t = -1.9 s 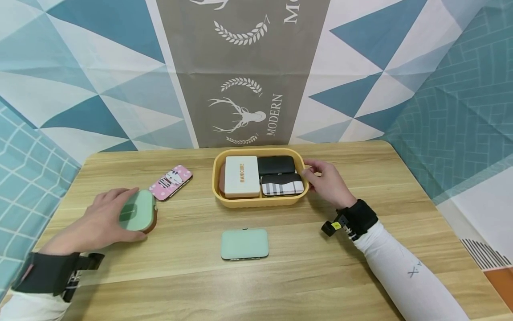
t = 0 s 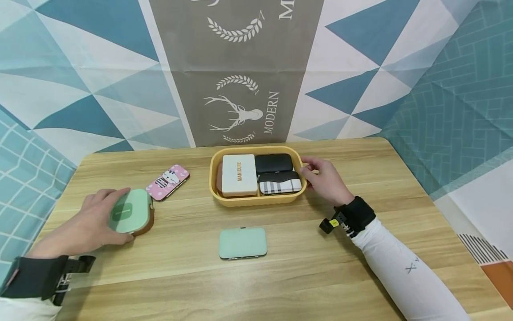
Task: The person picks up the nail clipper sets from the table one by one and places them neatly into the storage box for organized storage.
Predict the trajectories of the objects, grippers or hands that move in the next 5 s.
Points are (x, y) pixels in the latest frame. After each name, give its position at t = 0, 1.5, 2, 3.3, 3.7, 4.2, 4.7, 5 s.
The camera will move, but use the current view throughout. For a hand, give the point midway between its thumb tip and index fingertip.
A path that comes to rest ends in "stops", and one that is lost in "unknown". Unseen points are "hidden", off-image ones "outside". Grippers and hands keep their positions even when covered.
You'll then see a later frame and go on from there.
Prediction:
square mint green case with brown base: (130, 211) (130, 203) (138, 196) (163, 181) (172, 177) (180, 174) (188, 171) (195, 169)
left hand: (125, 213) (125, 205) (132, 198) (156, 182) (163, 177) (172, 175) (182, 171) (190, 168)

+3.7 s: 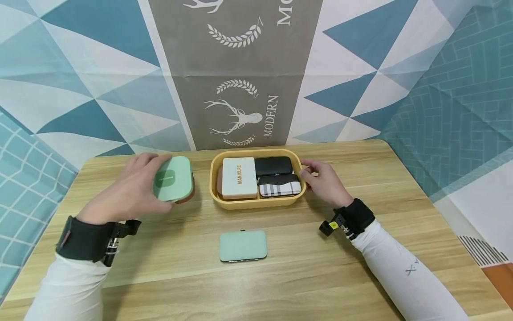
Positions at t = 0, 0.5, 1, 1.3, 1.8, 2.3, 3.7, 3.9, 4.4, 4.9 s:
square mint green case with brown base: (172, 179) (181, 176) (190, 173) (198, 170) (213, 167) (225, 163) (257, 159) (262, 159) (271, 161) (276, 161)
left hand: (164, 180) (173, 178) (183, 174) (191, 171) (205, 167) (218, 164) (251, 159) (255, 159) (265, 161) (271, 162)

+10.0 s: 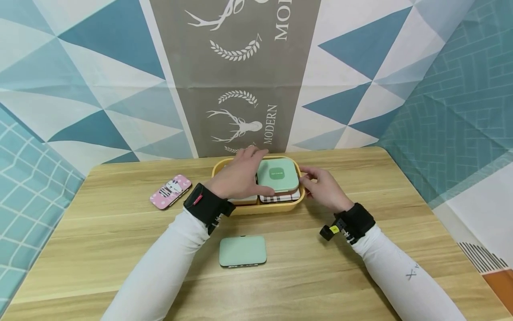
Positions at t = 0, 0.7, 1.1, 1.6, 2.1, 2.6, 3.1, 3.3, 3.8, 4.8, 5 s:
left hand: (266, 172) (257, 169) (250, 168) (243, 168) (234, 169) (227, 170) (219, 171) (216, 171) (209, 172) (196, 175) (193, 175)

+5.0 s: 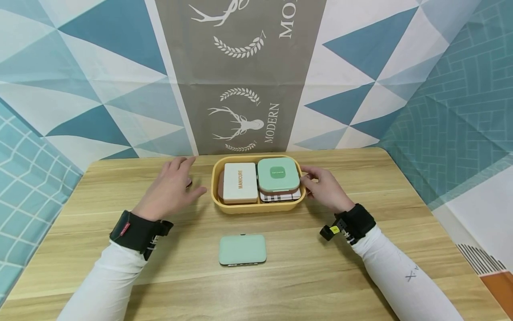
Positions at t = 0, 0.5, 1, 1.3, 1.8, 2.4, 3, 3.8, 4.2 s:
left hand: (193, 172) (180, 178) (175, 182) (173, 184) (169, 188) (165, 191) stops

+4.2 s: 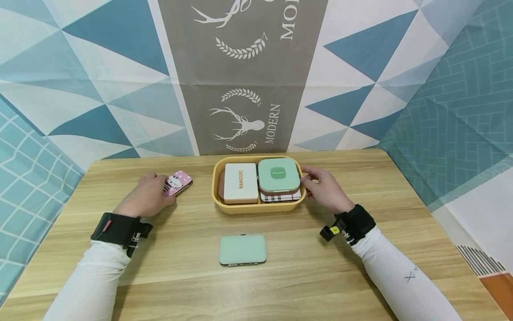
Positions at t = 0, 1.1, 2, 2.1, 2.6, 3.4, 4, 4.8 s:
pink cartoon nail clipper case: (173, 185) (174, 178) (178, 170) (181, 169) (186, 167) (192, 164) (200, 161) (209, 162)
left hand: (164, 192) (163, 181) (166, 173) (168, 172) (173, 171) (180, 169) (190, 166) (200, 163)

